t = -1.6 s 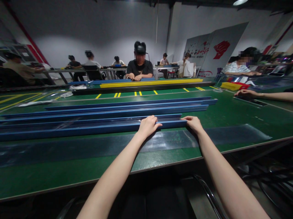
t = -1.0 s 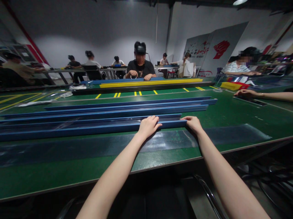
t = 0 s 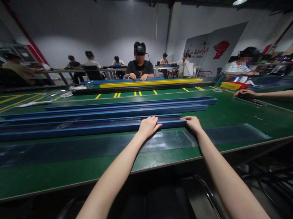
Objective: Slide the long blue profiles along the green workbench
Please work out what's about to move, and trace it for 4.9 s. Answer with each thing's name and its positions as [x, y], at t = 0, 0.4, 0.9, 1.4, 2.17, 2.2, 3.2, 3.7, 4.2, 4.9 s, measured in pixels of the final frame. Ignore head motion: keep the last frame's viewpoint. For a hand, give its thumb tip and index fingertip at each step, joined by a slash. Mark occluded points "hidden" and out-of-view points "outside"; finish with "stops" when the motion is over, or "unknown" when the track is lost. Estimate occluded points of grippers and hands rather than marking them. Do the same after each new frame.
long blue channel profile: [85, 129] [85, 129] [84, 129] [84, 129] [84, 128] [84, 128] [80, 128] stops
left hand: [161, 125]/[156, 123] [161, 125]/[156, 124] [161, 125]/[156, 124] [161, 125]/[156, 125] [157, 127]/[154, 125] [157, 127]/[153, 126] [144, 129]/[141, 126] stops
right hand: [182, 120]/[181, 121] [182, 120]/[181, 120] [182, 119]/[181, 120] [182, 118]/[181, 121] [180, 115]/[180, 121] [179, 115]/[180, 122] [155, 121]/[159, 124] [155, 123]/[155, 121] stops

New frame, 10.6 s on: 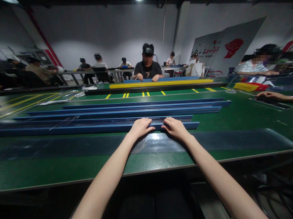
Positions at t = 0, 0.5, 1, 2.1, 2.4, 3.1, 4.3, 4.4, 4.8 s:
long blue channel profile: [93, 127] [93, 126] [93, 127] [96, 126] [102, 126] [104, 126] [111, 126] stops
right hand: [162, 126]/[164, 126] [162, 126]/[165, 127] [162, 126]/[165, 126] [167, 125]/[169, 127] [175, 123]/[178, 125] [162, 126]/[165, 125] [172, 125]/[175, 125] [172, 125]/[174, 125] [171, 125]/[171, 124]

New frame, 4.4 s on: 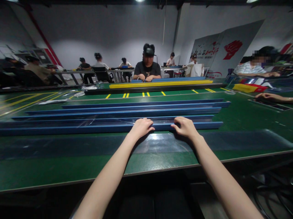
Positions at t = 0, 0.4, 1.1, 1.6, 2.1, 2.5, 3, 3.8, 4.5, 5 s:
long blue channel profile: [112, 127] [111, 127] [111, 127] [112, 127] [111, 127] [112, 126] [112, 126] [112, 127] [117, 126] [122, 126]
right hand: [172, 125]/[174, 125] [171, 125]/[171, 124] [166, 126]/[166, 124] [166, 126]/[165, 123] [166, 126]/[165, 123] [166, 126]/[165, 123] [166, 125]/[167, 123] [161, 126]/[163, 125] [169, 124]/[171, 126] [174, 124]/[176, 125]

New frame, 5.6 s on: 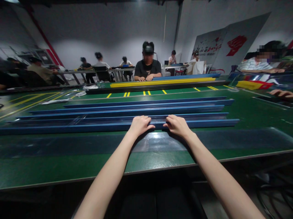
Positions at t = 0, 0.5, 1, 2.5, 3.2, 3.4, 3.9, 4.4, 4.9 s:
long blue channel profile: [123, 125] [130, 124] [130, 125] [131, 125] [131, 125] [131, 125] [131, 124] [132, 125] [142, 124]
right hand: [164, 124]/[168, 124] [173, 124]/[176, 125] [165, 126]/[166, 122] unknown

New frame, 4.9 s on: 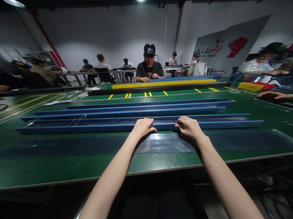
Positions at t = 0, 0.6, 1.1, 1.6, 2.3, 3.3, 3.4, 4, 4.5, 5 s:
long blue channel profile: [144, 125] [144, 125] [144, 125] [150, 125] stops
right hand: [177, 124]/[178, 126] [169, 127]/[173, 125] [169, 125]/[172, 126] [175, 124]/[178, 126] [170, 127]/[169, 123] stops

